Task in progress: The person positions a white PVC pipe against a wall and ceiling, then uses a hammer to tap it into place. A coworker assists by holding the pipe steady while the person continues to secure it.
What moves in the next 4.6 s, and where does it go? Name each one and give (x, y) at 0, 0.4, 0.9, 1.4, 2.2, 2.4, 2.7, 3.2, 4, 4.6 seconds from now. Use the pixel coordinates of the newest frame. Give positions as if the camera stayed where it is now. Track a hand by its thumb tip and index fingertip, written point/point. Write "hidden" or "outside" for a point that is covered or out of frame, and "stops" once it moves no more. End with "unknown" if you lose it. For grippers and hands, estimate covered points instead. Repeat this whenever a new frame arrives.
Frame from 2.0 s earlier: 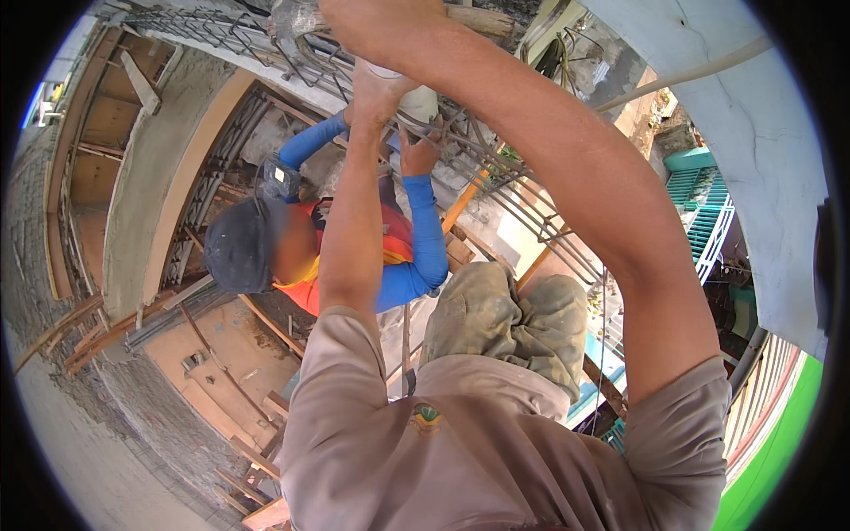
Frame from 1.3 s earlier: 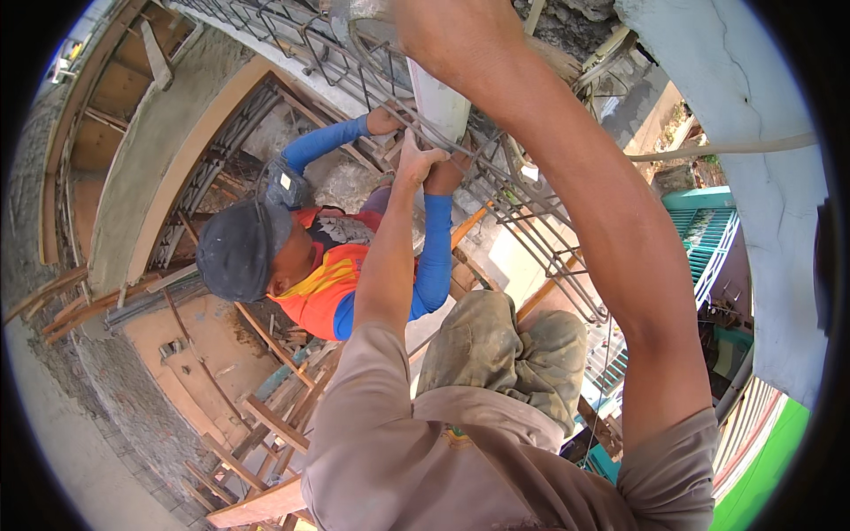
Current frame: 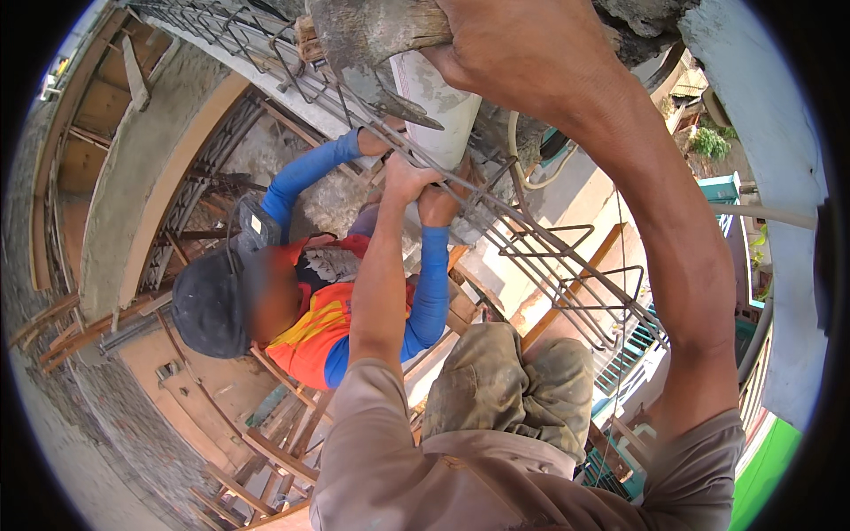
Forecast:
white PVC pipe: (438, 96) (447, 93) (460, 67) (473, 64) (479, 68) (479, 68) (483, 75) (483, 60) (485, 62) (490, 61)
claw hammer with wooden handle: (432, 29) (455, 4) outside outside outside outside outside outside outside outside
left hand: (444, 170)/(431, 144) (434, 174)/(436, 153) (454, 180)/(435, 144) (459, 174)/(444, 146) (460, 169)/(439, 143) (458, 170)/(439, 138) (456, 170)/(441, 143) (465, 163)/(450, 136) stops
right hand: (462, 26)/outside (463, 23)/outside outside outside outside outside outside outside outside outside

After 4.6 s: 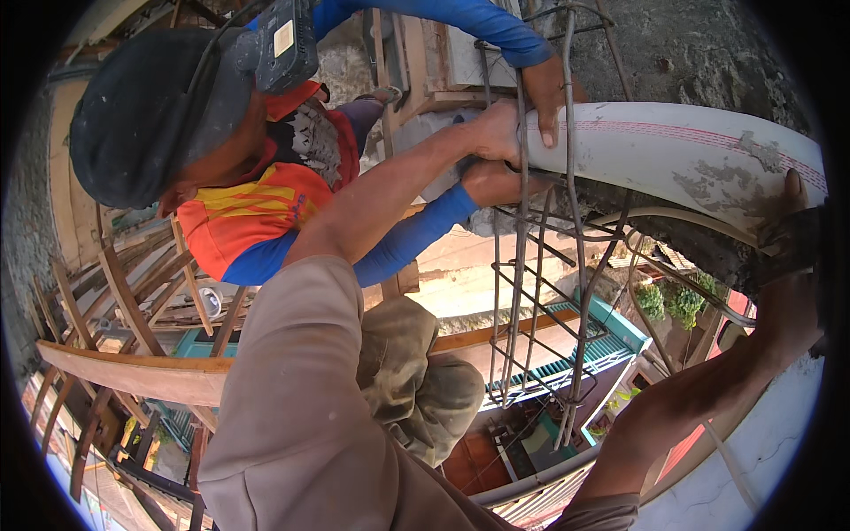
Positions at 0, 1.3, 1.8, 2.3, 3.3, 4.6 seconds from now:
white PVC pipe: (675, 153) hidden (561, 145) (571, 146) (673, 206) (669, 157)
claw hammer with wooden handle: (792, 244) (774, 152) (776, 141) (780, 192) (751, 183) hidden
left hand: (528, 168)/(541, 131) (497, 148)/(517, 108) (486, 151)/(507, 116) (480, 152)/(501, 124) (671, 195)/(681, 112) (666, 210)/(668, 104)
right hand: (800, 214)/(798, 167) (782, 169)/(770, 136) (774, 165)/(767, 134) (803, 214)/(790, 182) (754, 186)/(768, 165) unknown

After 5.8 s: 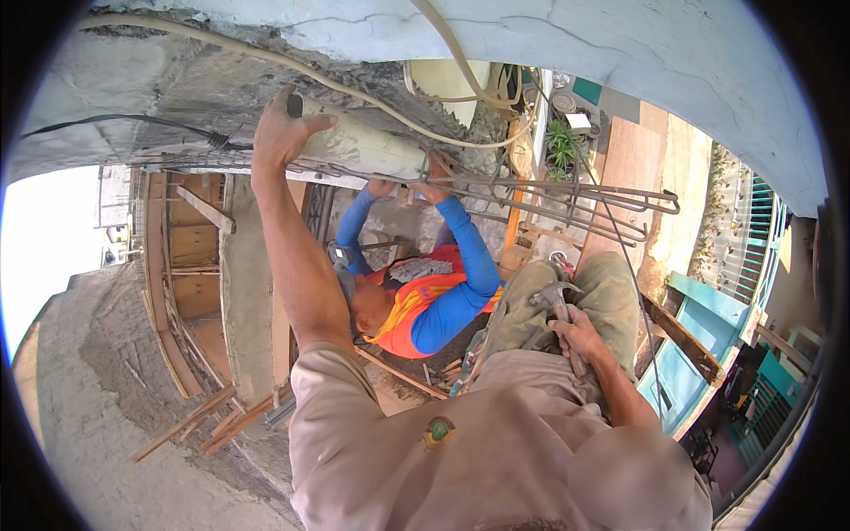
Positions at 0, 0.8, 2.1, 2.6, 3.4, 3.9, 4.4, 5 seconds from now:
claw hammer with wooden handle: (564, 319) (559, 316) (557, 250) (563, 250) (578, 294) (617, 291) (638, 285) (627, 275)
left hand: (328, 122)/(292, 93) (316, 116)/(285, 94) (331, 96)/(297, 85) (317, 105)/(286, 98) (313, 95)/(287, 91) (312, 99)/(274, 91) (304, 118)/(273, 100) (310, 110)/(278, 98)
right hand: (551, 323)/(557, 319) (545, 320)/(551, 316) (563, 278)/(565, 273) (567, 278)/(567, 268) (580, 316)/(587, 316) (615, 310)/(611, 300) (640, 303)/(647, 281) (632, 299)/(634, 277)

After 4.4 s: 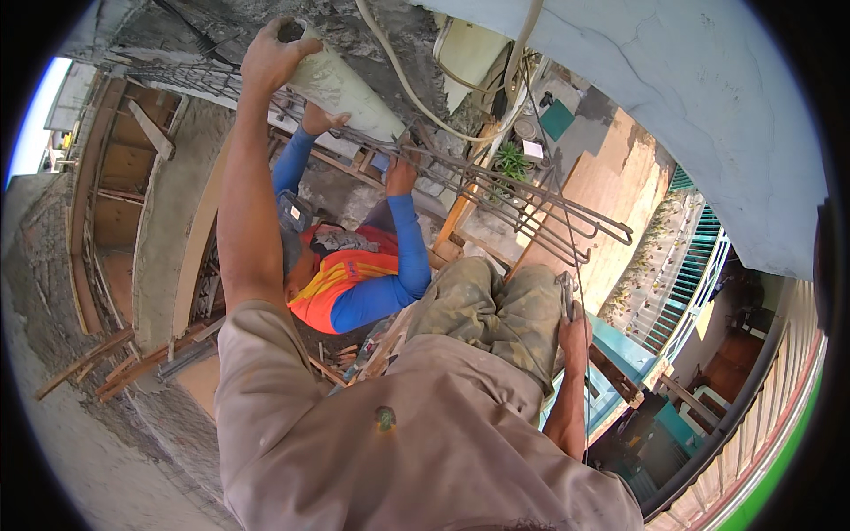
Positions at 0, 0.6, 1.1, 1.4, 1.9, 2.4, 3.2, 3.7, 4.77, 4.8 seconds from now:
white PVC pipe: (340, 88) (341, 90) (342, 95) (348, 98) (346, 104) (350, 93) (344, 89) (346, 86) (342, 88) (343, 93)
claw hammer with wooden handle: (567, 303) (561, 290) (539, 300) (523, 277) (484, 109) (387, 33) (384, 18) outside stops
left hand: (313, 46)/(288, 20) (326, 39)/(298, 18) (341, 35)/(305, 9) (349, 37)/(305, 12) (342, 40)/(294, 19) (364, 39)/(288, 21) (352, 39)/(279, 33) (359, 43)/(295, 31) (356, 40)/(310, 28) (354, 41)/(308, 29)
right hand: (566, 319)/(576, 302) (562, 312)/(567, 294) (543, 317)/(544, 299) (530, 303)/(528, 282) (494, 156)/(502, 100) (412, 63)/(389, 8) (396, 38)/outside (351, 7)/outside (340, 5)/outside (337, 4)/outside

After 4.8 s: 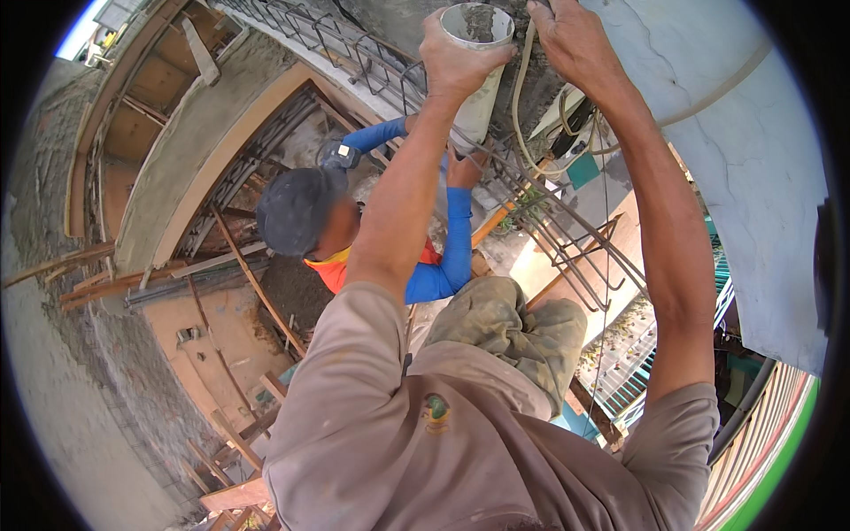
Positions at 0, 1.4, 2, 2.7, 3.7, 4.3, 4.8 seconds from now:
claw hammer with wooden handle: (539, 4) outside outside (569, 21) outside outside (499, 1)
left hand: (511, 40)/(469, 7) (509, 51)/(454, 16) (512, 54)/(458, 22) (509, 75)/(449, 41) (514, 78)/(455, 41) (508, 79)/(458, 51) (505, 83)/(457, 58)
right hand: (531, 5)/outside (519, 2)/outside (513, 4)/outside (538, 33)/(554, 25) (537, 10)/outside (516, 2)/outside (512, 15)/outside

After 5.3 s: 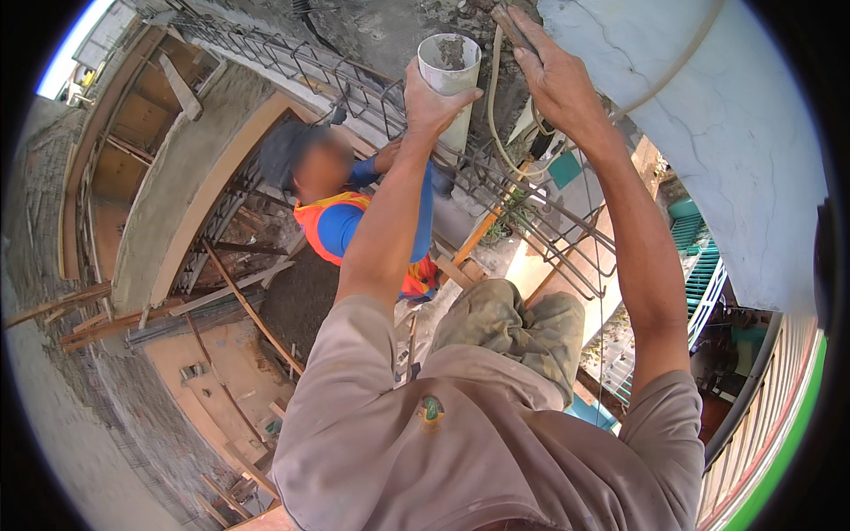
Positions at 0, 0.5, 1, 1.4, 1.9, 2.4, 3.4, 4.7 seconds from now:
claw hammer with wooden handle: (513, 29) (524, 53) (511, 77) (514, 68) (509, 64) (461, 4) (462, 23) (516, 74)
left hand: (478, 92)/(429, 62) (479, 94)/(432, 66) (479, 94)/(432, 67) (476, 93)/(431, 67) (475, 93)/(430, 67) (472, 93)/(430, 70) (470, 94)/(429, 71) (427, 49)/(438, 49)
right hand: (520, 50)/(516, 13) (530, 78)/(531, 33) (518, 102)/(510, 62) (521, 93)/(512, 49) (522, 88)/(512, 45) (468, 31)/outside (475, 38)/(461, 11) (521, 97)/(515, 52)

